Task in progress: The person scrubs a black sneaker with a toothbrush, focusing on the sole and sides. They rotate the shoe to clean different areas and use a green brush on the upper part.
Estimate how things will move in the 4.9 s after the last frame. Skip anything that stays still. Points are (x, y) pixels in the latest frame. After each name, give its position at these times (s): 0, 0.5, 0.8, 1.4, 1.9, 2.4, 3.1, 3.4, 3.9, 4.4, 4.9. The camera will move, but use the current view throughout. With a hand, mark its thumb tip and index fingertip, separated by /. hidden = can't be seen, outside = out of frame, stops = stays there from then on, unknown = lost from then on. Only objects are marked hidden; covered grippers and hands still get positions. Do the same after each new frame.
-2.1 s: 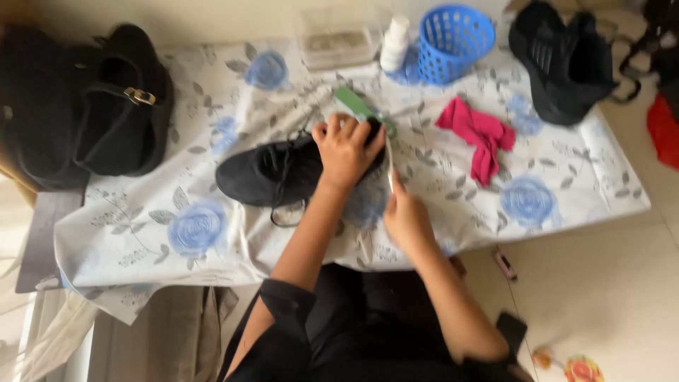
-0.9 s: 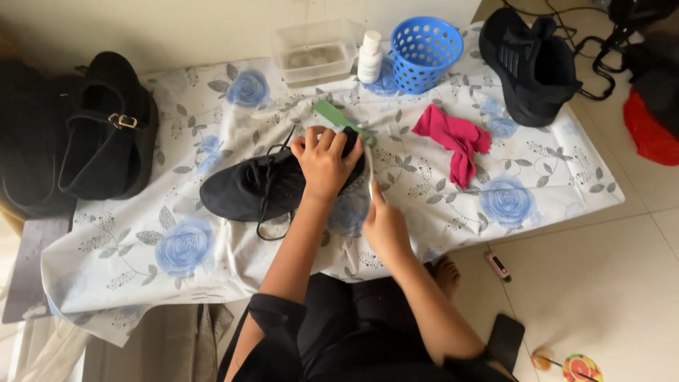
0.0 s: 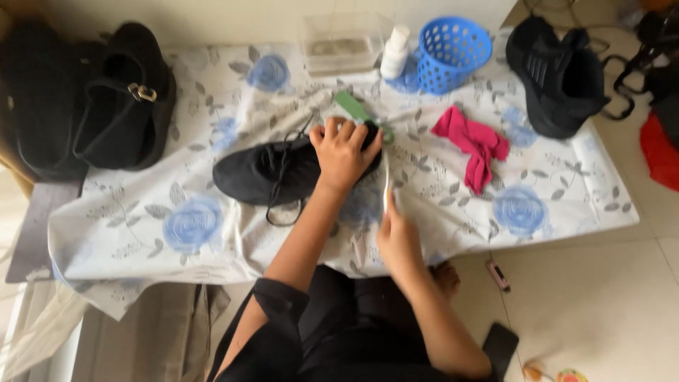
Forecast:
yellow and white toothbrush: (387, 191) (383, 191) (380, 191) (382, 180) (369, 212) (377, 199) (378, 204) (377, 196) (386, 191) (388, 190) (393, 138)
right hand: (387, 218)/(389, 192) (378, 218)/(384, 189) (373, 219)/(380, 190) (376, 207)/(385, 181) (363, 243)/(369, 208) (371, 229)/(380, 201) (371, 235)/(379, 204) (371, 230)/(378, 198) (380, 217)/(387, 191) (385, 221)/(390, 189) (390, 147)/(382, 147)

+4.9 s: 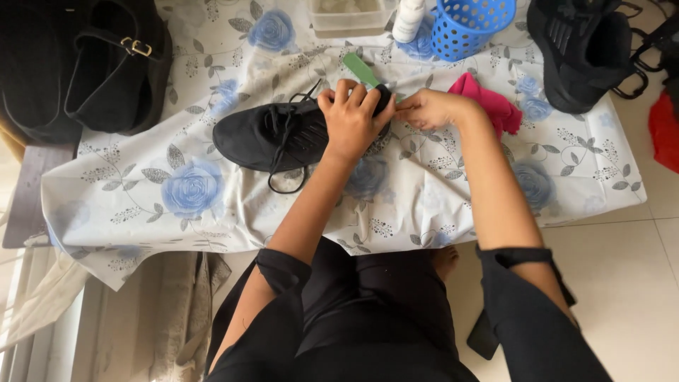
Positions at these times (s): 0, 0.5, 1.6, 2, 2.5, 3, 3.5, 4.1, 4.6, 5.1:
yellow and white toothbrush: (401, 109) (414, 192) (357, 158) (354, 160) (395, 161) (385, 162) (359, 162) (405, 155) (401, 153) (322, 169)
left hand: (393, 93)/(376, 104) (393, 109)/(369, 105) (325, 108)/(305, 98) (325, 112)/(303, 108) (326, 115)/(305, 106) stops
right hand: (398, 119)/(389, 118) (424, 220)/(418, 207) (367, 165)/(383, 166) (365, 166)/(389, 169) (406, 170)/(427, 169) (396, 171)/(413, 174) (370, 167)/(385, 174) (413, 161)/(435, 166) (409, 159)/(433, 167) (332, 175)/(357, 184)

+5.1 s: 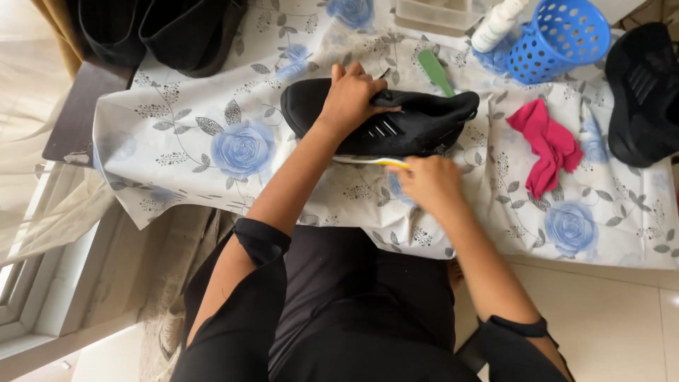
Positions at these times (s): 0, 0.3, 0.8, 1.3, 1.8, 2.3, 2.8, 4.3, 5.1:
black lace-up sneaker: (379, 120) (380, 121) (380, 124) (379, 121) (373, 101) (342, 87) (350, 137) (369, 71) (365, 65)
yellow and white toothbrush: (380, 161) (415, 170) (371, 166) (359, 171) (463, 203) (502, 190) (497, 196) (410, 113) (396, 116)
left hand: (399, 112)/(377, 97) (399, 112)/(380, 95) (399, 114)/(379, 96) (395, 115)/(379, 94) (386, 77)/(372, 73) (307, 43)/(302, 44) (340, 115)/(281, 90) (371, 26)/(353, 39) (365, 30)/(341, 32)
right hand: (389, 170)/(411, 185) (425, 181)/(448, 194) (376, 174)/(396, 183) (365, 183)/(379, 190) (465, 215)/(471, 246) (498, 210)/(485, 220) (489, 219)/(481, 219) (437, 110)/(454, 126) (418, 127)/(425, 147)

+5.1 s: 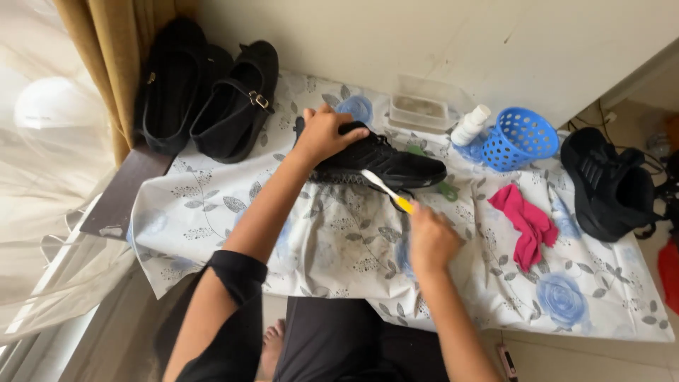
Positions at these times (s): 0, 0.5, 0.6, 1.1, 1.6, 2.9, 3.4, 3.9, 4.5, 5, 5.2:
black lace-up sneaker: (368, 157) (360, 148) stops
yellow and white toothbrush: (395, 196) (373, 197) (390, 204) (376, 176) (338, 194) (348, 197) (337, 209) (403, 178) (414, 167) (430, 163) (407, 170)
left hand: (368, 133)/(349, 134) (323, 112)/(309, 137) (322, 113)/(310, 137) (318, 117)/(309, 141) (318, 120)/(311, 143) (318, 126)/(310, 149) (316, 125)/(308, 148) (317, 124)/(311, 147) stops
right hand: (414, 206)/(421, 222) (374, 217)/(381, 230) (391, 221)/(398, 235) (380, 199)/(385, 206) (343, 221)/(343, 224) (349, 215)/(367, 221) (347, 224)/(362, 222) (402, 198)/(409, 203) (411, 187)/(416, 192) (427, 181)/(430, 190) (410, 189)/(415, 194)

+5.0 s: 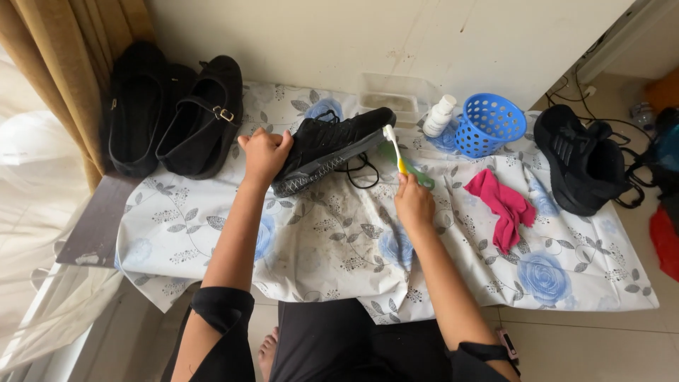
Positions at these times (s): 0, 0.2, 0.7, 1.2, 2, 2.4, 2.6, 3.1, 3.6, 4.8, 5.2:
black lace-up sneaker: (329, 146) (328, 147) (331, 147) (332, 149) (348, 175) (367, 205) (366, 203) (367, 197) (400, 188) (380, 179) (384, 187)
yellow and white toothbrush: (399, 158) (377, 168) (397, 154) (406, 152) (449, 192) (452, 219) (434, 226) (459, 205) (458, 222) (419, 200) (409, 193)
left hand: (288, 133)/(280, 157) (288, 134)/(280, 158) (289, 134)/(280, 158) (295, 137)/(284, 159) (302, 145)/(290, 174) (323, 172)/(312, 199) (320, 169)/(312, 195) (421, 211)/(411, 164) (442, 203)/(440, 185) (353, 197)/(317, 172) (342, 200)/(336, 186)
right hand: (397, 177)/(403, 186) (382, 187)/(388, 191) (394, 173)/(392, 186) (403, 161)/(400, 181) (451, 211)/(446, 218) (452, 236)/(461, 246) (437, 243)/(446, 247) (463, 219)/(455, 237) (464, 227)/(450, 240) (417, 220)/(413, 221) (415, 212)/(413, 223)

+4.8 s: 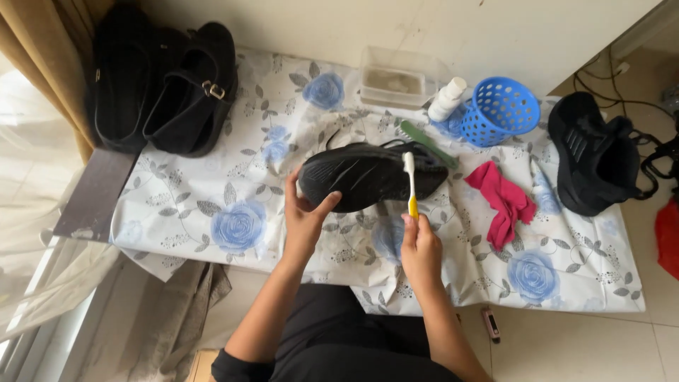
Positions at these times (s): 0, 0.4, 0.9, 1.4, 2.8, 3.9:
black lace-up sneaker: (371, 176) (374, 186) (378, 183) (381, 180) (399, 188) (374, 180)
yellow and white toothbrush: (412, 196) (402, 190) (384, 199) (407, 191) (371, 229) (434, 163)
left hand: (341, 194)/(307, 164) (329, 197)/(325, 181) (354, 207)/(331, 169) (353, 192)/(330, 163) (369, 204)/(343, 173) (324, 202)/(332, 208)
right hand: (407, 217)/(404, 217) (405, 211)/(403, 220) (384, 221)/(388, 223) (409, 212)/(417, 216) (378, 252)/(399, 253) (439, 185)/(440, 200)

